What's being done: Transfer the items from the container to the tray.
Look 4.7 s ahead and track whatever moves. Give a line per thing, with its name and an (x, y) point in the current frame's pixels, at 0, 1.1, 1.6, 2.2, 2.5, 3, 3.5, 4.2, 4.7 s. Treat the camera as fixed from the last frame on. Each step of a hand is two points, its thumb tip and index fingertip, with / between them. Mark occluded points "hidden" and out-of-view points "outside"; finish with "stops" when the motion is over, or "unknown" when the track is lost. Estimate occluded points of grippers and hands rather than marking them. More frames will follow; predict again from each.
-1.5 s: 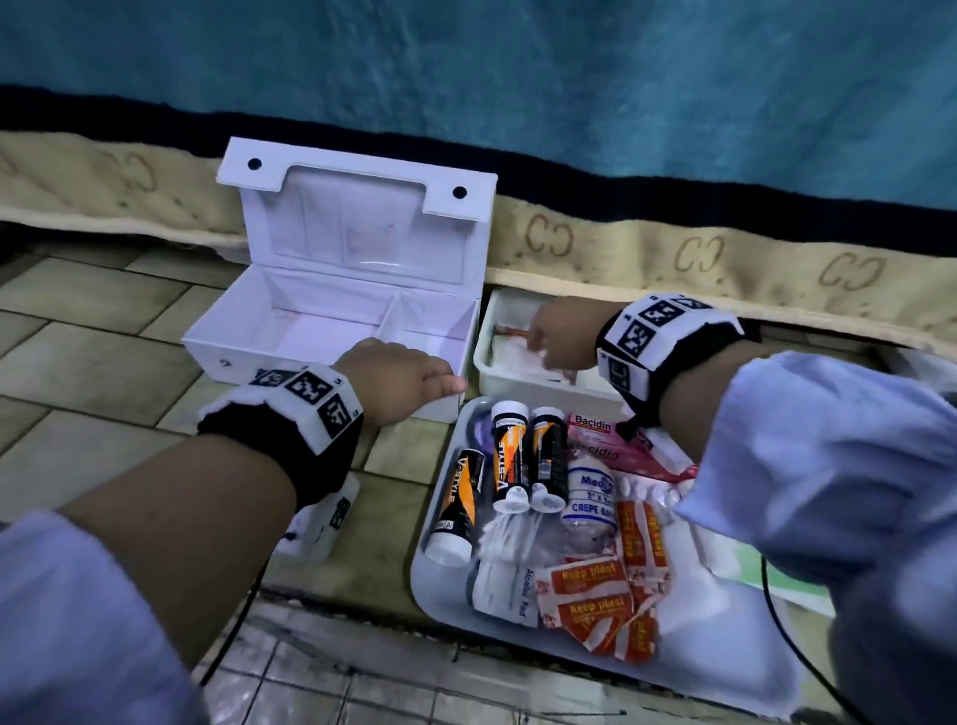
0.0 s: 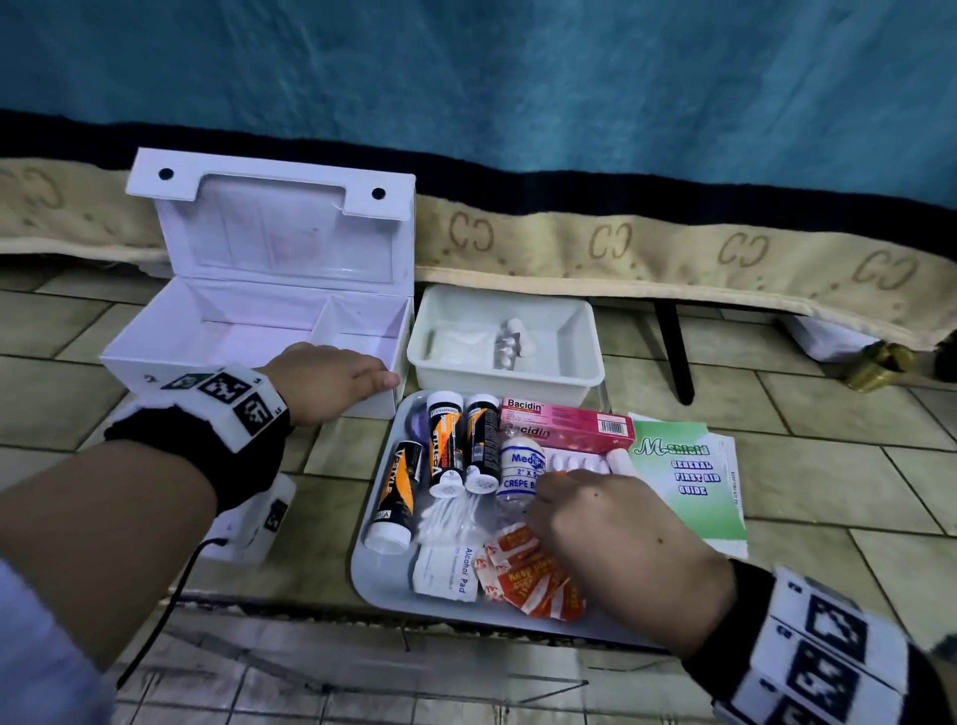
white gauze packet: (464, 345) (461, 332) (638, 407) (626, 487) (619, 485) stops
wide blister pack of round pills: (508, 350) (508, 350) (508, 350) (508, 350) (508, 350) (468, 341) (489, 267) (688, 421) (677, 437)
right hand: (606, 575)/(579, 575) (491, 323)/(471, 317) (709, 415)/(668, 405) (616, 444)/(605, 425) (464, 369)/(449, 340) (451, 335)/(453, 348) (501, 270)/(502, 243) (753, 447)/(726, 434) (738, 441)/(671, 453)

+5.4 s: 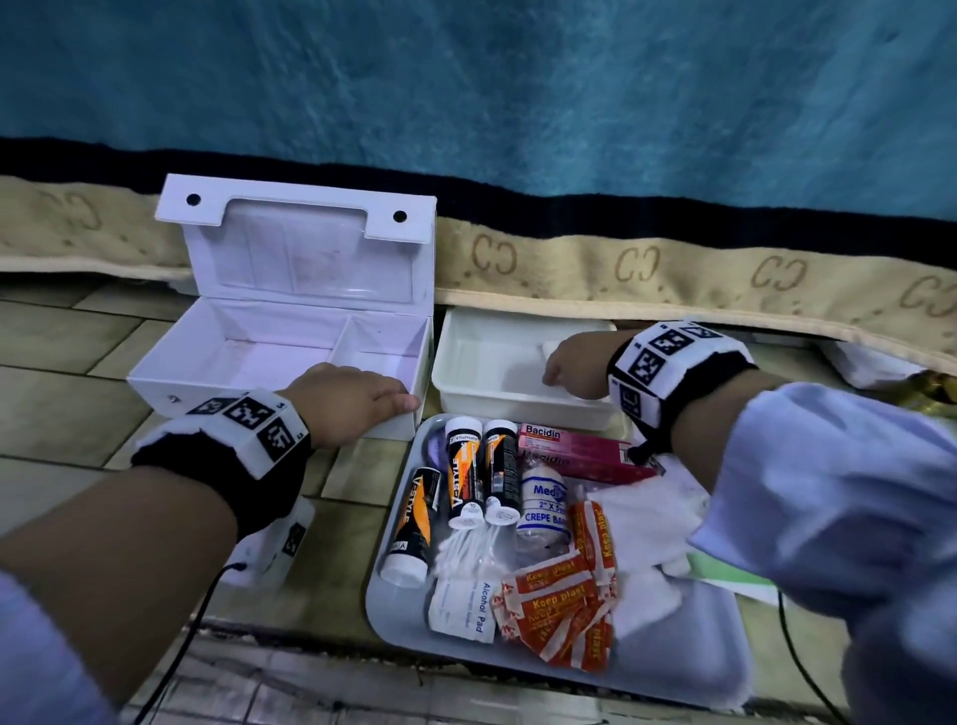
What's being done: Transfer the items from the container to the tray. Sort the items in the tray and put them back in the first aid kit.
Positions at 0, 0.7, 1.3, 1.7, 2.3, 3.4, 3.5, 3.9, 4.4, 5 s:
small white gauze roll: (549, 356) (685, 608) (677, 643) stops
black and orange tube: (413, 525) (413, 525) (413, 525) (413, 525) (411, 518) (209, 351) (217, 358) (209, 363) (195, 355) (208, 385)
black and orange tube: (464, 469) (464, 469) (464, 469) (464, 469) (461, 474) (250, 296) (267, 313) (274, 333) (253, 319) (229, 359)
left hand: (417, 395)/(398, 419) (418, 393)/(394, 419) (418, 396)/(393, 420) (444, 437)/(433, 406) (433, 595)/(441, 448) (234, 367)/(219, 322) (240, 368)/(226, 326) (188, 337)/(223, 313) (190, 344)/(201, 321) (197, 359)/(212, 334)
right hand: (567, 387)/(558, 386) (723, 652)/(729, 652) (719, 680)/(738, 678) (665, 627)/(691, 616) (462, 527)/(439, 450) (193, 270)/(261, 284) (204, 296)/(262, 300) (225, 328)/(269, 316) (233, 294)/(236, 322) (248, 347)/(221, 341)

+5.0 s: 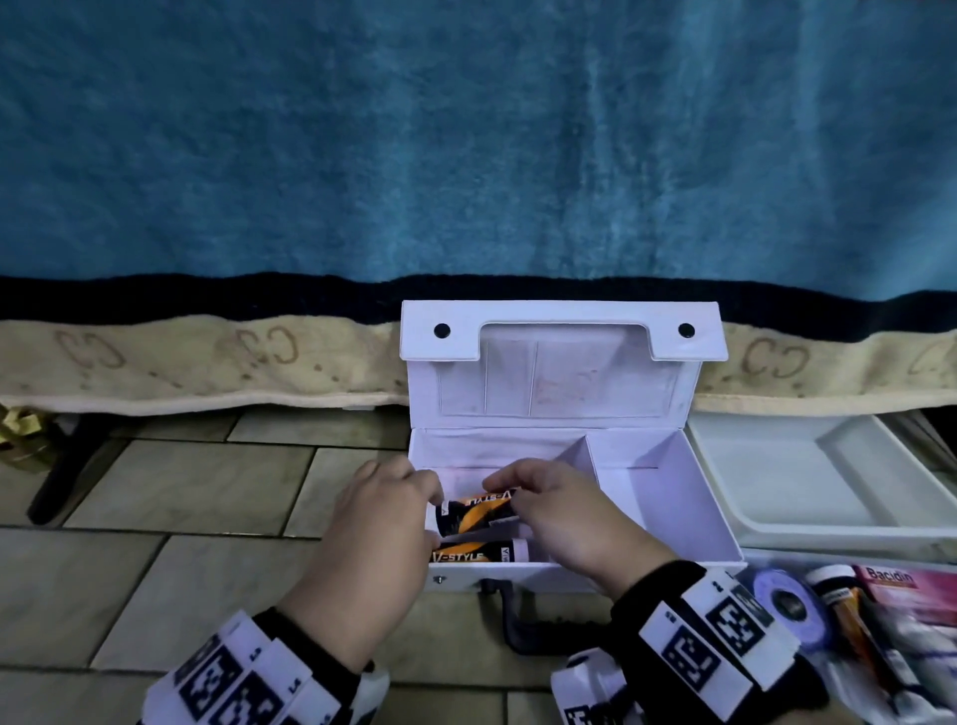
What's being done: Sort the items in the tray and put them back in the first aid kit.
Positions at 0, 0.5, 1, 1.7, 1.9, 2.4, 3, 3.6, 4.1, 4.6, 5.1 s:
black and orange tube: (478, 511) (484, 525) hidden hidden hidden hidden hidden (457, 516) stops
black and orange tube: (870, 637) (870, 637) (870, 637) (861, 616) (921, 639) outside (898, 606) (523, 511) (478, 520) (472, 526) (458, 530)
pink Bacidin box: (915, 592) (915, 592) (915, 592) (915, 592) (936, 591) (956, 595) (809, 421) (486, 442) (485, 484) stops
left hand: (447, 517)/(454, 481) (488, 509)/(482, 511) (558, 498)/(556, 500) (947, 555)/(921, 534) (917, 573)/(925, 544) (953, 600)/(949, 588) (806, 464)/(802, 432) (475, 458)/(473, 435) (464, 496)/(478, 463) (451, 483)/(478, 463) (449, 491)/(473, 469)
right hand: (507, 497)/(475, 493) (529, 494)/(490, 486) (665, 486)/(631, 470) (914, 641)/(907, 626) (940, 678)/outside outside (938, 680)/(952, 674) (546, 527)/(544, 509) (494, 523)/(483, 495) (486, 521)/(472, 490) (472, 515)/(469, 486)

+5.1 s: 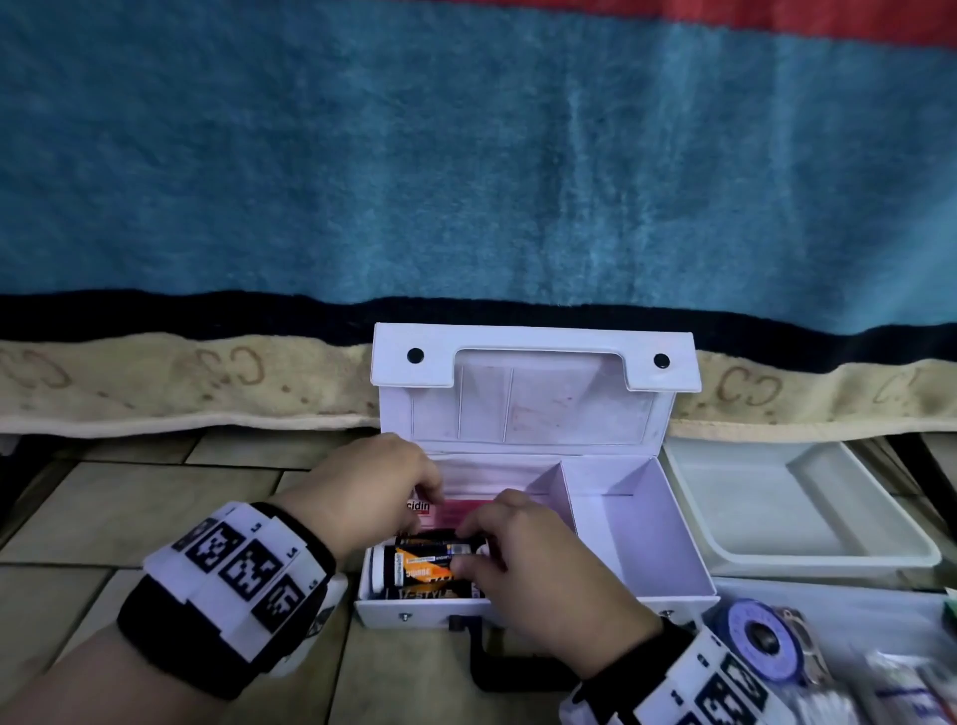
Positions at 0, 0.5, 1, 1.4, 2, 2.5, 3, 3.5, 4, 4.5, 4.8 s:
left hand: (422, 520)/(447, 497) (422, 515)/(447, 498) (427, 513)/(447, 499) (499, 488)/(502, 473) outside/(806, 687) outside/(932, 648) outside outside/(895, 680) (940, 664)/(925, 647) (924, 671)/(913, 644) (942, 604)/(943, 583)
right hand: (444, 549)/(442, 516) (449, 561)/(449, 531) (445, 571)/(454, 524) (555, 511)/(566, 484) outside outside outside outside outside outside outside

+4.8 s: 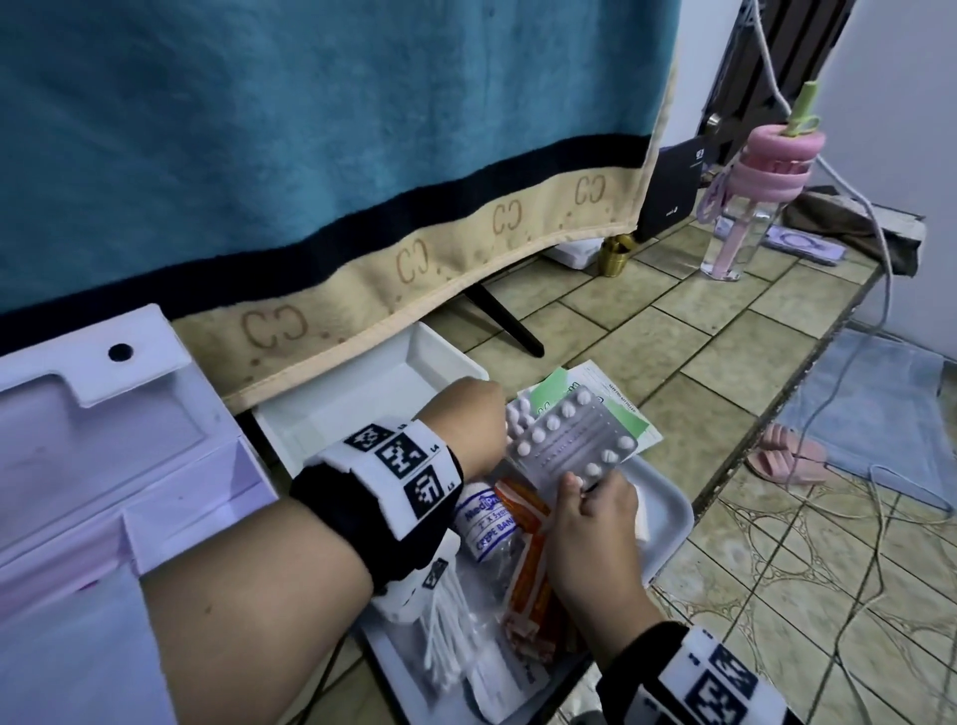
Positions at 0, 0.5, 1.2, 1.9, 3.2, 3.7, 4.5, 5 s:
wide blister pack of round pills: (574, 439) (501, 359) outside outside outside stops
narrow blister pack of oval pills: (519, 414) (337, 376) outside outside outside stops
purple tape roll: (390, 543) (390, 543) hidden hidden hidden (117, 542) (1, 706) outside
small clear plastic box: (434, 516) (434, 516) hidden hidden (429, 503) (428, 489) (92, 589) (86, 619)
left hand: (490, 416)/(495, 397) (285, 379)/(273, 390) outside outside (381, 538)/(385, 523) (231, 558)/(198, 486) (25, 695)/(94, 634) (48, 681)/(60, 649)
right hand: (568, 468)/(575, 485) (497, 388)/(499, 409) outside outside (432, 509)/(416, 481) (417, 509)/(400, 485) (27, 672)/(30, 633) (14, 686)/(10, 609)

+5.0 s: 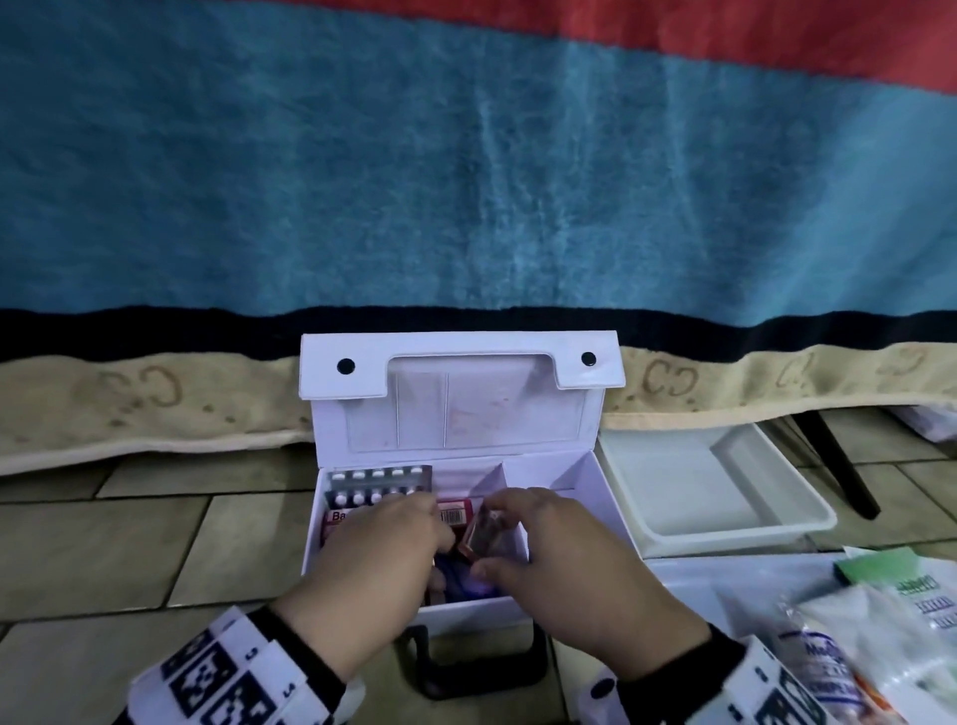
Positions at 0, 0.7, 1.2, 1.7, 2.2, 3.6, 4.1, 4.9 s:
purple tape roll: (464, 576) (481, 582) (474, 572) (474, 572) (474, 572) hidden hidden hidden
small clear plastic box: (483, 532) (487, 526) (485, 552) (482, 563) (471, 562) hidden hidden hidden
crepe bandage roll: (819, 665) (819, 665) (819, 665) (819, 665) (819, 665) (817, 669) (768, 582) (574, 560)
left hand: (450, 560)/(452, 540) (473, 566)/(475, 554) (427, 575)/(460, 532) (421, 586)/(435, 533) (422, 579)/(443, 513) (524, 584)/(545, 611) (495, 585)/(544, 616) (482, 592)/(536, 596)
right hand: (467, 558)/(465, 500) (472, 544)/(467, 510) (490, 557)/(457, 520) (495, 544)/(457, 532) (464, 569)/(454, 531) (803, 641)/(824, 618) (769, 611)/(786, 558) (598, 530)/(571, 528)

